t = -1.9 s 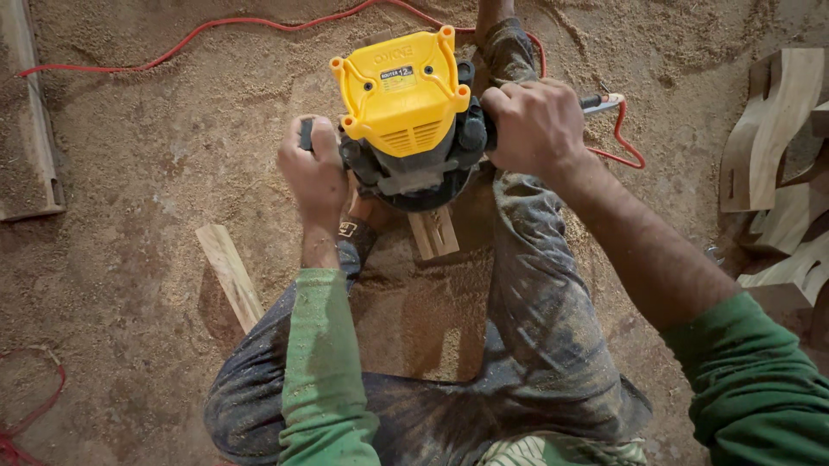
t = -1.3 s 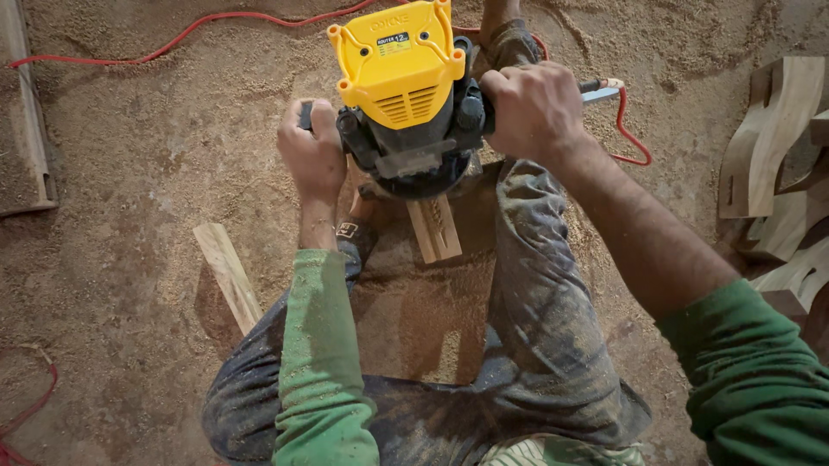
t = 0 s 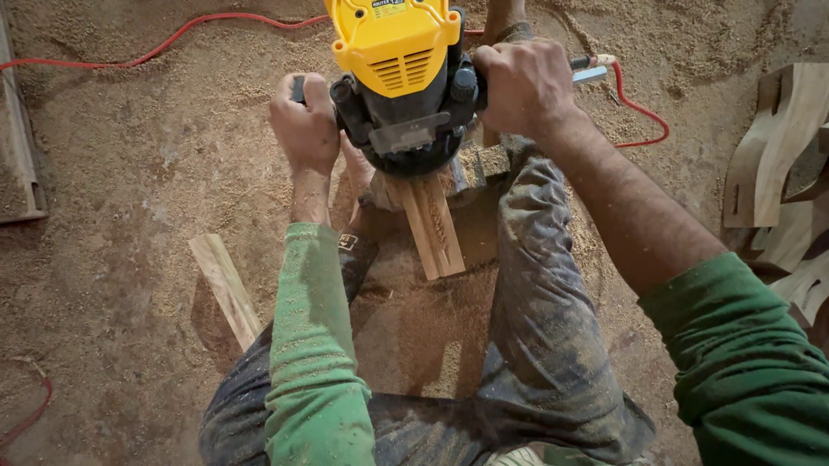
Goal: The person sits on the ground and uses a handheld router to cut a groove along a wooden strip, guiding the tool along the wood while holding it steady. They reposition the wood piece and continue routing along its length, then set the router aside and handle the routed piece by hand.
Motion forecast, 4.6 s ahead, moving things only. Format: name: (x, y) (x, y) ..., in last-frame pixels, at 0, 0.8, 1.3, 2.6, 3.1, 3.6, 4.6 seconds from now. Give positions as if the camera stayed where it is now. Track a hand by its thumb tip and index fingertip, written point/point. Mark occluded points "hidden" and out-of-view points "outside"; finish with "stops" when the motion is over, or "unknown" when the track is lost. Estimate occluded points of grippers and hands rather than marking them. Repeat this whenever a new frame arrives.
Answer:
yellow and black handheld router: (403, 78) (390, 67) (392, 56) (387, 35) (377, 15) outside (414, 111)
left hand: (311, 78)/(319, 91) (304, 69)/(313, 78) (303, 50)/(311, 57) (290, 10)/(299, 14) outside outside (329, 126)/(329, 134)
right hand: (463, 79)/(490, 77) (448, 67)/(482, 59) (464, 49)/(477, 41) (450, 15)/(480, 13) outside outside (502, 132)/(498, 116)

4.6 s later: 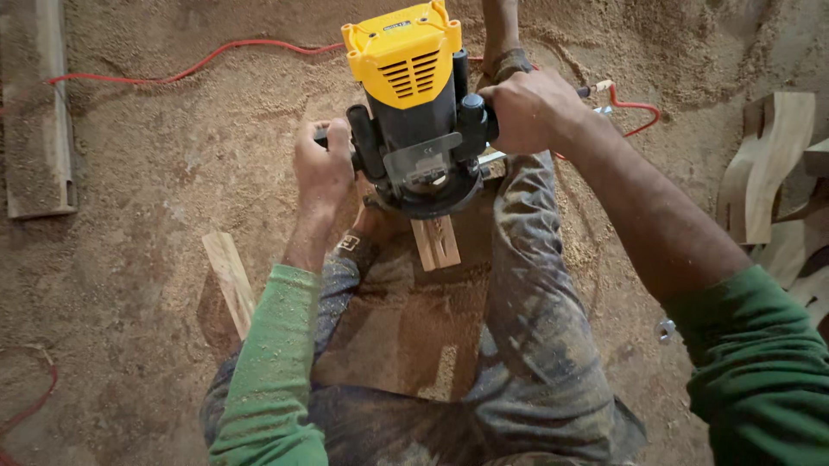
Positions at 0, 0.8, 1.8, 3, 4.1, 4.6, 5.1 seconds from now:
yellow and black handheld router: (414, 110) (419, 129) (413, 110) (406, 89) (396, 46) (387, 7) (445, 51)
left hand: (338, 119)/(337, 130) (331, 131)/(340, 151) (326, 107)/(334, 125) (318, 63)/(325, 78) (302, 16)/(309, 22) outside outside
right hand: (495, 132)/(492, 118) (477, 135)/(508, 126) (468, 115)/(500, 103) (475, 81)/(486, 62) (431, 38)/outside unknown

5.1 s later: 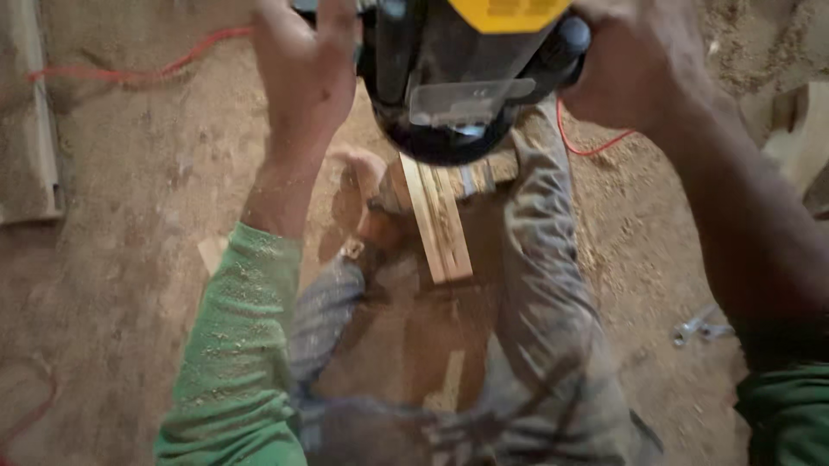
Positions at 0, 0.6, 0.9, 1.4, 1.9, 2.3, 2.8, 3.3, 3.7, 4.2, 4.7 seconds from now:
yellow and black handheld router: (464, 58) (477, 256) (472, 263) (476, 301) (478, 329) (475, 346) (476, 330) (478, 319) (470, 268) (446, 208) (474, 218)
left hand: outside (384, 273)/(381, 263) (381, 285)/(381, 275) (376, 304)/(378, 296) (379, 313)/(384, 310) (382, 322)/(385, 318) (378, 313)/(382, 307) (376, 299)/(380, 296) (359, 244)/(367, 243) (339, 185)/(346, 186) (376, 225)/(376, 225)
right hand: (551, 61)/(555, 24) (543, 265)/(548, 237) (548, 240)/(540, 223) (538, 265)/(538, 244) (522, 279)/(544, 270) (530, 292)/(546, 288) (530, 279)/(545, 275) (523, 267)/(544, 265) (521, 225)/(540, 218) (502, 176)/(533, 162) (535, 222)/(563, 205)

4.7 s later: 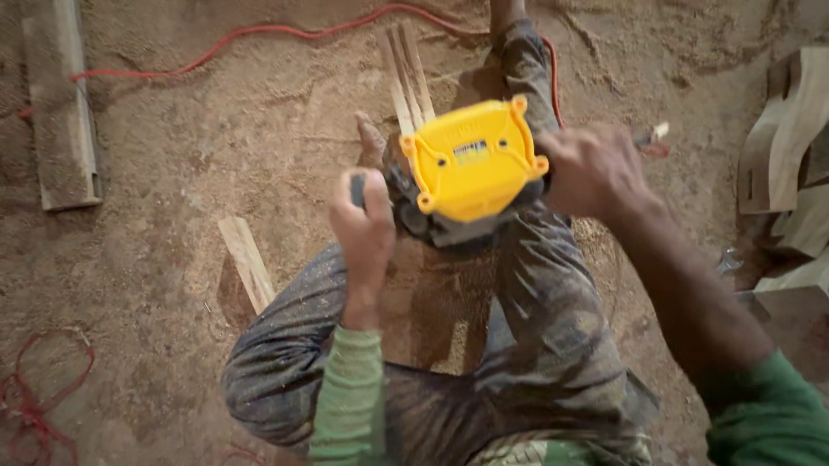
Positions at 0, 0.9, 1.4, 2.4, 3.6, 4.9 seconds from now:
yellow and black handheld router: (464, 171) (458, 254) (463, 271) (456, 252) (451, 225) (425, 85)
left hand: (373, 175)/(374, 179) (373, 232)/(375, 236) (373, 246)/(379, 247) (365, 224)/(373, 225) (358, 195)/(368, 199) (338, 81)/(344, 99)
right hand: (522, 176)/(548, 158) (506, 221)/(524, 197) (510, 225)/(537, 231) (497, 221)/(532, 213) (496, 184)/(529, 185) (472, 91)/(516, 95)

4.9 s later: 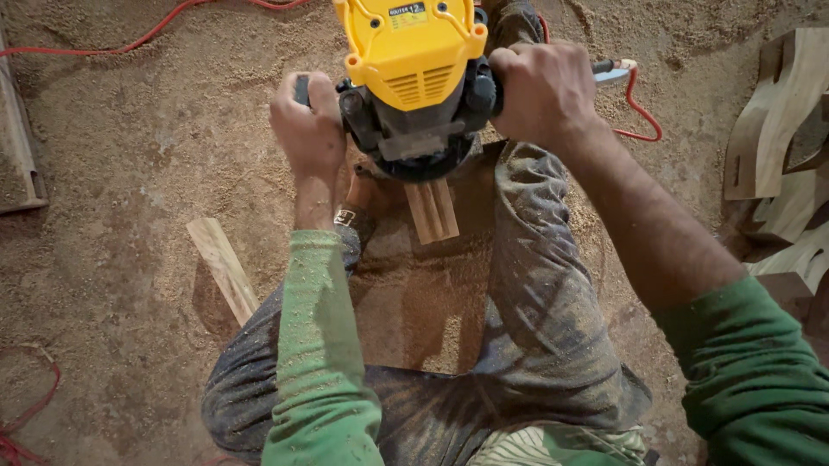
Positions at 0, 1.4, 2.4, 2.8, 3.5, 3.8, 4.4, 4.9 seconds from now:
yellow and black handheld router: (414, 80) (391, 35) (422, 110) (427, 141) (444, 195) (452, 234) (446, 206) (439, 190)
left hand: (317, 78)/(324, 97) outside/(299, 30) (339, 132)/(335, 143) (337, 181)/(334, 173) (353, 216)/(357, 208) (352, 231)/(357, 228) (343, 208)/(354, 212) (335, 192)/(343, 193)
right hand: (467, 87)/(514, 91) (486, 46)/(484, 16) (521, 121)/(500, 109) (508, 139)/(509, 132) (488, 203)/(525, 172) (500, 205)/(525, 185) (505, 173)/(526, 173) (500, 170)/(524, 160)

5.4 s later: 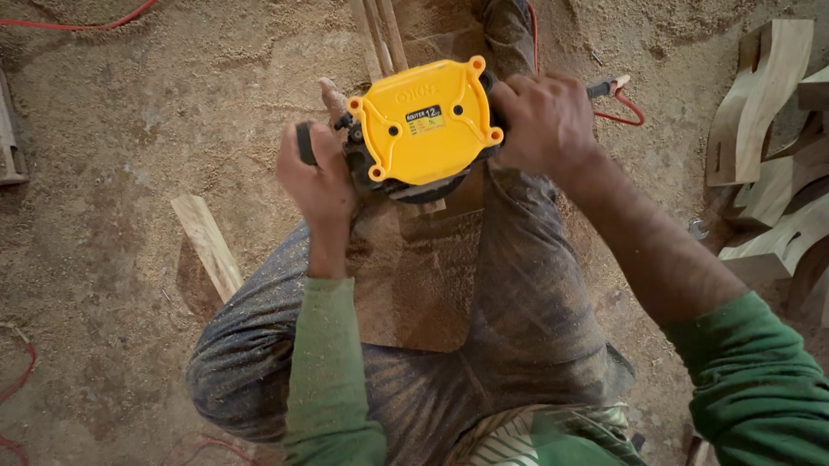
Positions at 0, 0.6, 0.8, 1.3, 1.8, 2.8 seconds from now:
yellow and black handheld router: (422, 129) (418, 103) (420, 93) (421, 85) (418, 84) (409, 84)
left hand: (318, 128)/(329, 145) (315, 108)/(324, 124) (317, 102)/(330, 115) (318, 87)/(329, 104) (315, 71)/(326, 101) (303, 61)/(314, 88)
right hand: (497, 148)/(505, 104) (509, 104)/(508, 88) (496, 94)/(512, 90) (468, 95)/(511, 82) (476, 86)/(511, 74) (467, 85)/(496, 59)

